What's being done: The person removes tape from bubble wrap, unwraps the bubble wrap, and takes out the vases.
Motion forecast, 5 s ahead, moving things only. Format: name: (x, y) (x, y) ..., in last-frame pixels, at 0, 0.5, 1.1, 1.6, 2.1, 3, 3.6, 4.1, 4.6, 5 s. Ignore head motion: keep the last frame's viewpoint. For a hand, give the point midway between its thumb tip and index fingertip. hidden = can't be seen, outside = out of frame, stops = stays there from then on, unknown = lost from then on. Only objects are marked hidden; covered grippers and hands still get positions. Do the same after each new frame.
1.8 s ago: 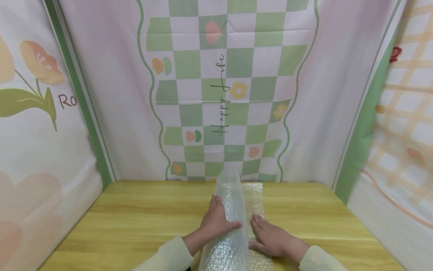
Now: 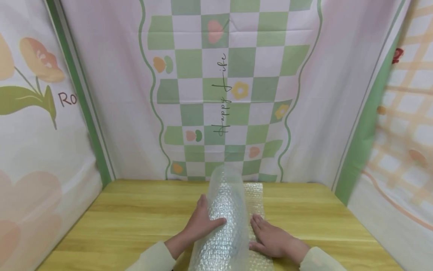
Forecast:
left hand: (223, 206) (232, 205) (239, 206) (243, 210) (242, 211) (234, 208) (238, 209) (243, 211) (240, 211) (237, 210)

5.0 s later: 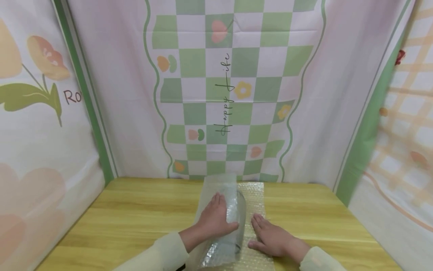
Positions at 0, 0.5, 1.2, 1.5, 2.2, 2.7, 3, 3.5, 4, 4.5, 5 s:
clear bubble wrap sheet: (227, 224) (222, 225) (213, 224) (212, 223) (210, 223) (209, 223) (208, 224) (207, 224) (206, 224) stops
left hand: (238, 209) (230, 205) (211, 201) (204, 203) (198, 206) (188, 206) (187, 207) (184, 209) (170, 213) (162, 215) (160, 218)

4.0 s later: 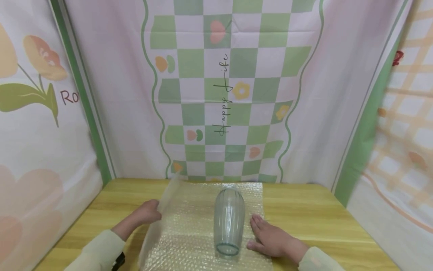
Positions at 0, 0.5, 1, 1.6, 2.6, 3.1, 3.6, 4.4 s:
left hand: (168, 214) (160, 216) (158, 219) (159, 222) (161, 215) unknown

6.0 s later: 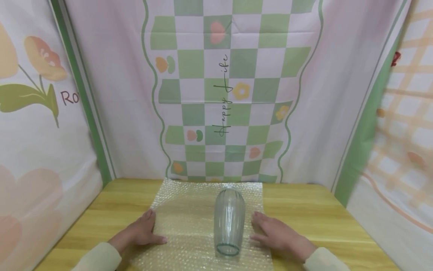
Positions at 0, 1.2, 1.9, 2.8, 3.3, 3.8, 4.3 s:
right hand: (261, 224) (252, 199) (244, 196) (240, 199) stops

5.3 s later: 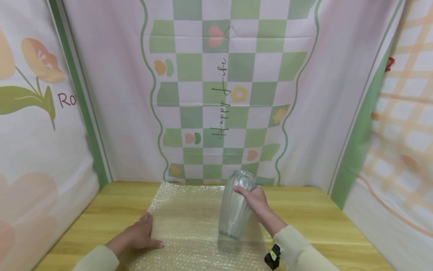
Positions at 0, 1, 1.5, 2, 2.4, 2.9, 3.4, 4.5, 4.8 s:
ribbed clear glass vase: (237, 205) (246, 190) (252, 187) (260, 188) (271, 185) (288, 183) (304, 184) (331, 192) (336, 193)
right hand: (248, 188) (260, 177) (264, 176) (271, 178) (282, 176) (299, 175) (316, 175) (343, 181) (347, 182)

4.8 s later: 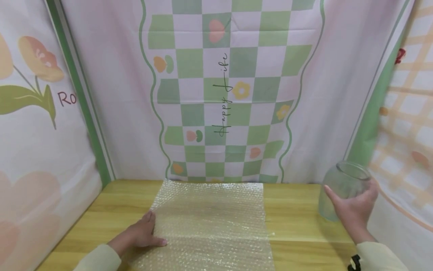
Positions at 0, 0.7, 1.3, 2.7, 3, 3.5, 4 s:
ribbed clear glass vase: (342, 191) (348, 198) stops
right hand: (354, 180) (360, 186) stops

